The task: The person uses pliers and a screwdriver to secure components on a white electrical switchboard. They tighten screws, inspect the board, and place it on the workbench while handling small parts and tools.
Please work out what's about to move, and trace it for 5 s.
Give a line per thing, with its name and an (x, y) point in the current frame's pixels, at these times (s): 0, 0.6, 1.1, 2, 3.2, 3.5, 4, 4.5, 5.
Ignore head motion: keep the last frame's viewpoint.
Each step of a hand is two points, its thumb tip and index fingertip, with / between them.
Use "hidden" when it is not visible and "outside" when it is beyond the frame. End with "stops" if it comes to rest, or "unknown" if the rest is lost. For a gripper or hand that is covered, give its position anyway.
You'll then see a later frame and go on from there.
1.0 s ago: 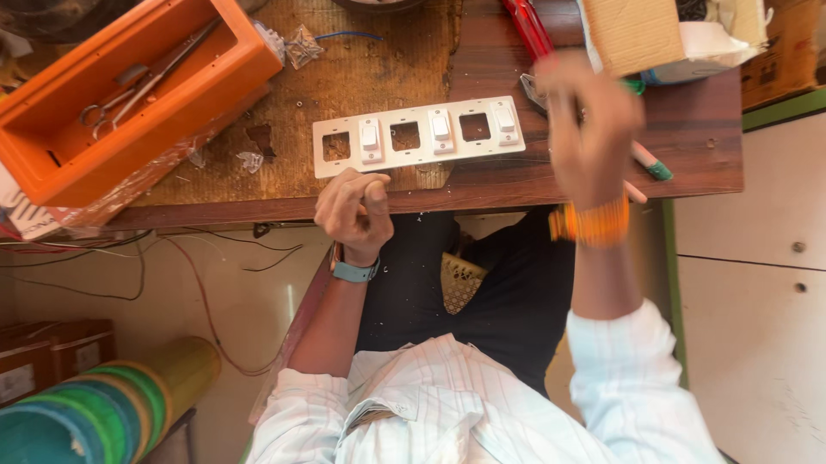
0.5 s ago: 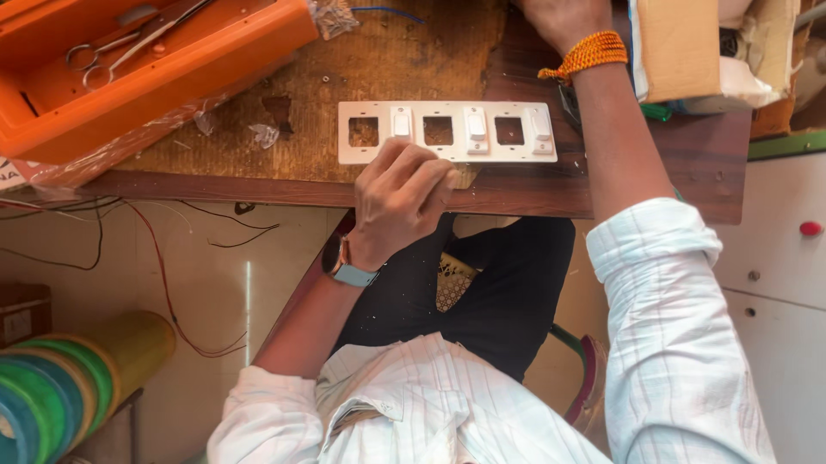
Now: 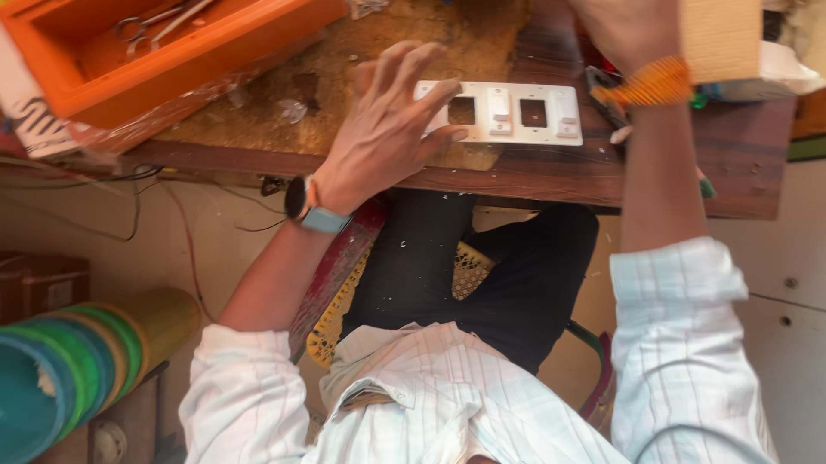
white switchboard plate with three switches: (475, 112) (466, 49) stops
small white socket module: hidden (578, 130) (456, 140) (449, 126) (454, 125) (461, 115) (463, 130) stops
green-handled screwdriver: (694, 98) (694, 98) (657, 72) (623, 50) (501, 111) (541, 144) (524, 127) (537, 118) (535, 115)
left hand: (463, 131)/(458, 81) (530, 195)/(521, 93) (476, 152)/(473, 116) (458, 158)/(454, 91) (466, 155)/(457, 92) (474, 147)/(452, 86) (463, 158)/(488, 109) (465, 157)/(486, 108) (472, 158)/(481, 110)
right hand: outside (605, 163)/(607, 119) (677, 91)/(682, 66) (643, 75)/(646, 71) (507, 126)/(506, 116) (550, 151)/(546, 140) (532, 141)/(527, 121) (543, 131)/(528, 119) (548, 118)/(525, 111)

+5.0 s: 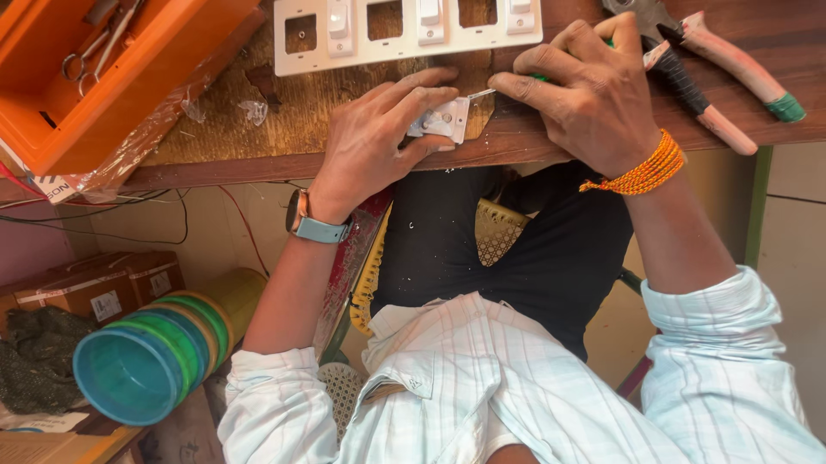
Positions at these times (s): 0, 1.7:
small white socket module: (441, 119) (429, 61)
left hand: (452, 146)/(450, 91) (223, 220)/(206, 210)
right hand: (534, 82)/(502, 80) (516, 43)/(505, 41)

